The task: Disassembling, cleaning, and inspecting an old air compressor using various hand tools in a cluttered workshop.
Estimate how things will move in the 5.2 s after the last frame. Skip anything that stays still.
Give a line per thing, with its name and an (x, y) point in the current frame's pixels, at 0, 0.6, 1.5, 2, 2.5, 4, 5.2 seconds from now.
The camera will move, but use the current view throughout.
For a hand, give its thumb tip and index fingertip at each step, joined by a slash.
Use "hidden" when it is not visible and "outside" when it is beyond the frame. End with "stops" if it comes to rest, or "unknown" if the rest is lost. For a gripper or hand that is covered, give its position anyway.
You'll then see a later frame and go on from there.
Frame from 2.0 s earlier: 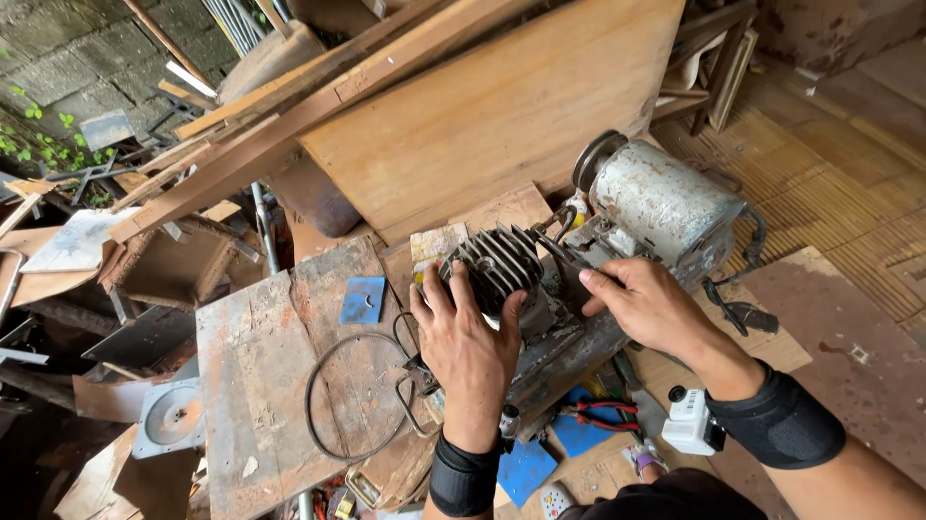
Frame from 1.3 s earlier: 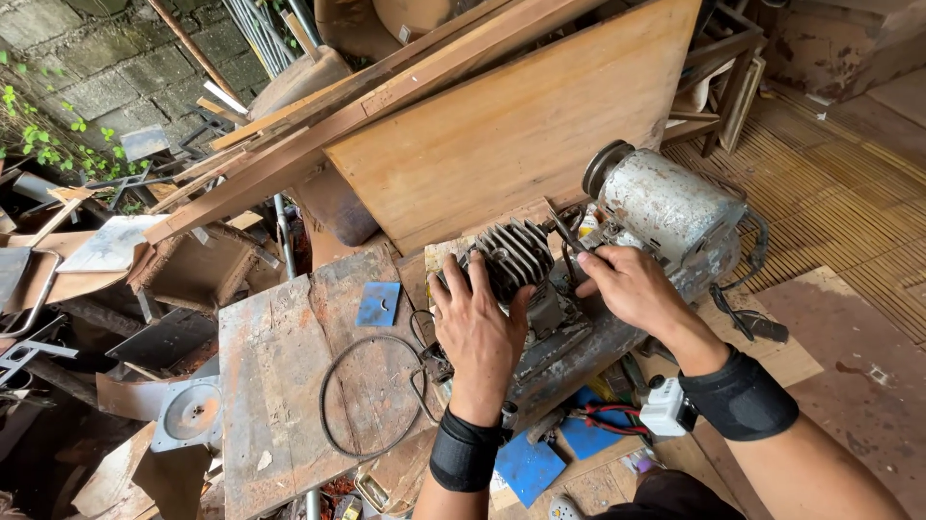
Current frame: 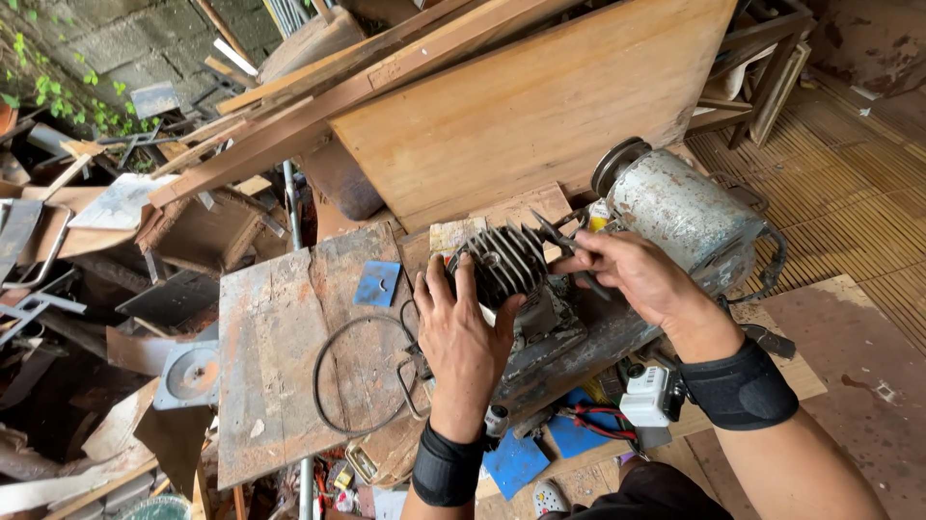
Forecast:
dark long-nose pliers: (573, 251) (568, 251) (560, 253) (551, 260) (551, 257) (567, 260) (544, 278)
left hand: (520, 295)/(462, 256) (519, 293)/(462, 253) (518, 297)/(457, 258) (505, 304)/(449, 263) (504, 302)/(445, 261) (509, 292)/(446, 249) (578, 271)/(525, 221)
right hand: (584, 235)/(584, 262) (579, 251)/(576, 277) (558, 257)/(556, 258) (551, 260)/(544, 260) (546, 264)/(552, 279) (566, 287)/(562, 293) (558, 277)/(555, 300)

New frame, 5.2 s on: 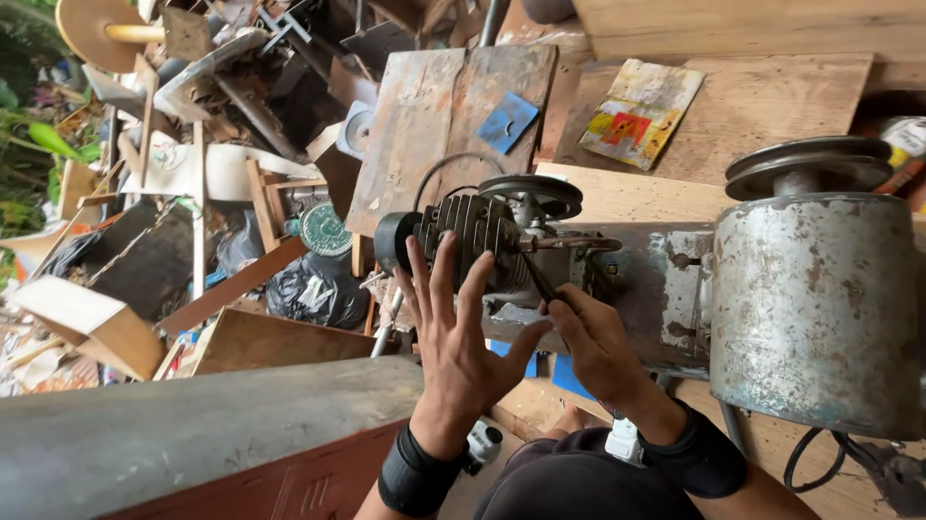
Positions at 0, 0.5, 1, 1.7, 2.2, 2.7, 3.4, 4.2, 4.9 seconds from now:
dark long-nose pliers: (546, 290) (539, 306) (541, 339) (540, 352) (520, 338) (456, 301) (475, 313) (496, 325) (477, 360)
left hand: (549, 324)/(483, 251) (553, 351)/(500, 223) (539, 409)/(488, 258) (541, 433)/(479, 280) (498, 394)/(480, 257) (447, 355)/(458, 263) (473, 394)/(456, 263) (505, 458)/(465, 279) (485, 478)/(428, 311)
right hand: (555, 301)/(548, 319) (548, 312)/(534, 336) (553, 328)/(531, 355) (555, 331)/(518, 357) (539, 340)/(526, 363) (474, 299)/(457, 297) (484, 310)/(482, 332) (502, 334)/(486, 321) (519, 387)/(464, 356)

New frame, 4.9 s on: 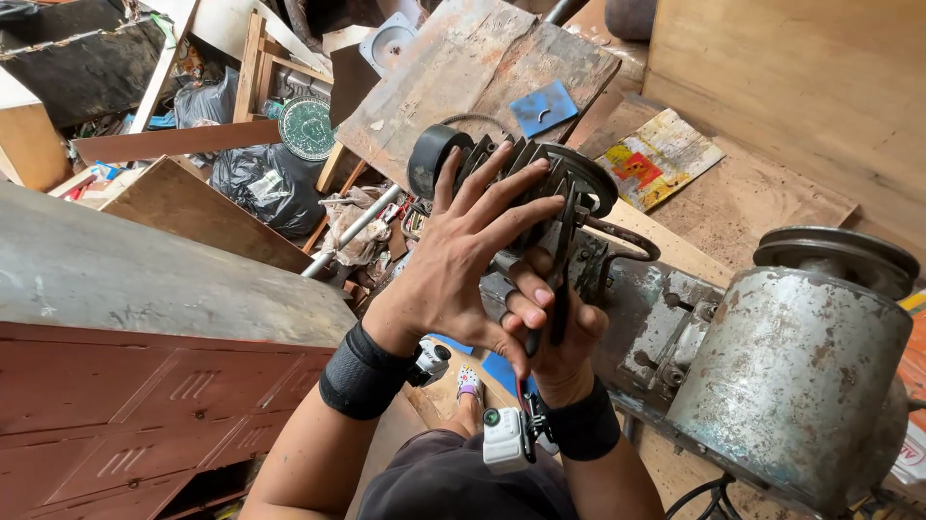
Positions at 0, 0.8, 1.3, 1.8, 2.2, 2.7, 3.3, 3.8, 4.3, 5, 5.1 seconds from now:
dark long-nose pliers: (558, 272) (572, 239) (546, 267) (559, 267) (568, 255) (569, 259) (568, 289) (574, 305) (541, 301) (569, 300) (569, 293)
left hand: (530, 376)/(559, 196) (532, 343)/(560, 200) (530, 379)/(546, 211) (538, 380)/(559, 215) (530, 346)/(565, 215) (533, 372)/(563, 219) (536, 357)/(555, 234) (533, 337)/(558, 247) (522, 374)/(550, 238) (539, 321)/(562, 225) (542, 329)/(565, 225)
right hand: (589, 312)/(545, 263) (581, 258)/(561, 250) (560, 300)/(526, 270) (601, 298)/(554, 271) (605, 298)/(575, 294) (590, 269)/(567, 306) (588, 291)/(561, 320) (596, 290)/(564, 295) (532, 310)/(520, 292) (545, 308)/(533, 290) (545, 307)/(540, 295)

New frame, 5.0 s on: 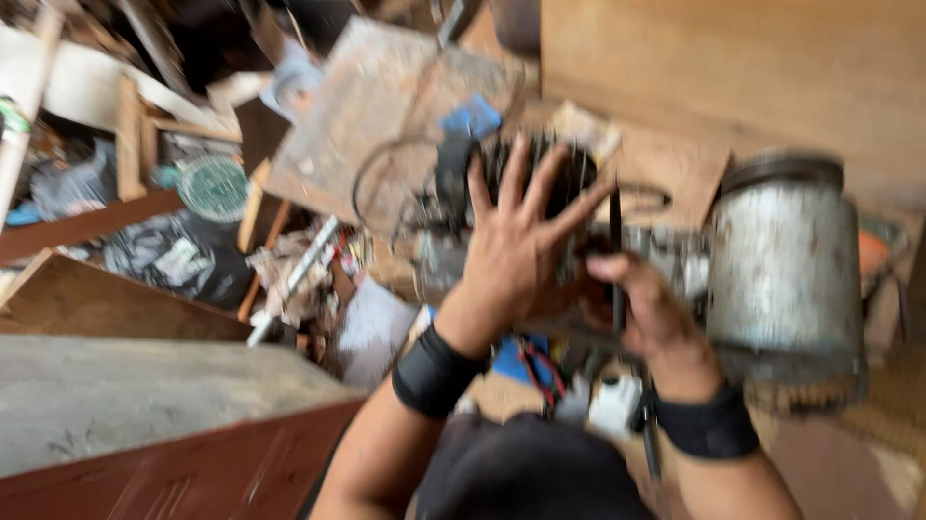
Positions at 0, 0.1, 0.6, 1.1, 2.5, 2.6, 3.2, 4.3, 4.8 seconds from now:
dark long-nose pliers: (615, 253) (612, 247) (632, 336) (674, 468) (624, 300) (608, 300) (601, 349) (680, 403) (635, 365)
left hand: (590, 280)/(611, 180) (594, 287)/(613, 178) (583, 282)/(622, 177) (558, 261)/(577, 158) (524, 254)/(492, 147) (527, 249)/(490, 143) (517, 241)/(481, 110) (517, 224)/(501, 116) (512, 220)/(488, 114)
right hand: (598, 264)/(573, 255) (596, 264)/(581, 258) (600, 351)/(610, 349) (650, 464)/(665, 450) (621, 337)/(610, 311) (607, 328)/(602, 298) (613, 366)/(607, 359) (677, 425)/(671, 426) (640, 383)/(626, 389)

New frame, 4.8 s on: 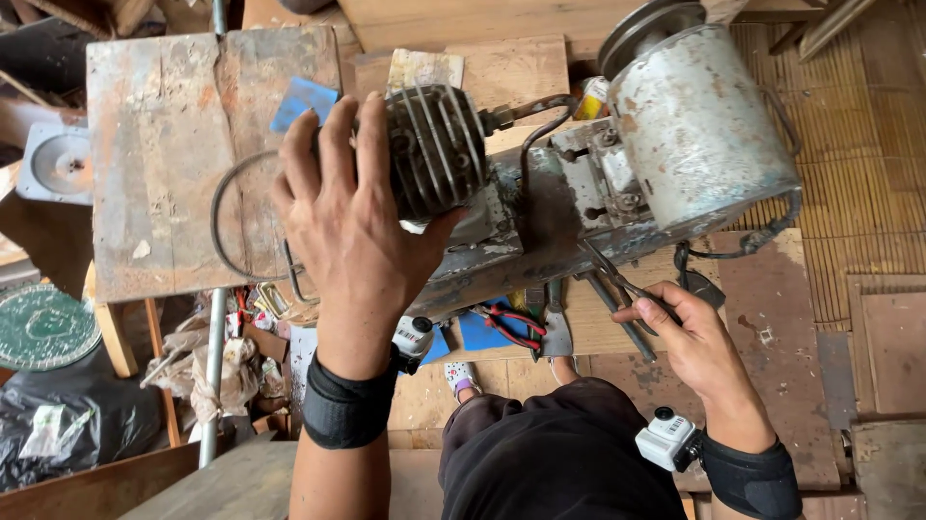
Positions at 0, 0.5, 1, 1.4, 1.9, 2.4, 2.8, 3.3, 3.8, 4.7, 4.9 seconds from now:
dark long-nose pliers: (625, 286) (578, 242) (571, 224) (566, 208) (547, 200) (541, 202) (536, 204) (536, 199) (534, 198) (521, 183) (523, 177)
right hand: (640, 301)/(627, 311) (606, 257)/(590, 247) unknown

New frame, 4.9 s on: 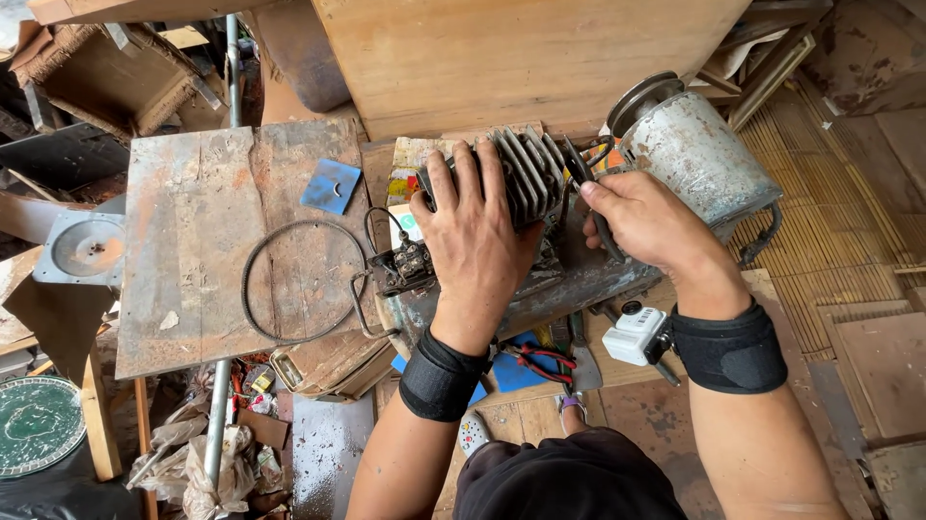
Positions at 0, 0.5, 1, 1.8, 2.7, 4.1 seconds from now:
right hand: (585, 186)/(582, 224) (580, 171)/(581, 222) (581, 176)/(577, 222) (581, 181)/(584, 199) (574, 205)/(576, 204) (549, 231)/(568, 224)

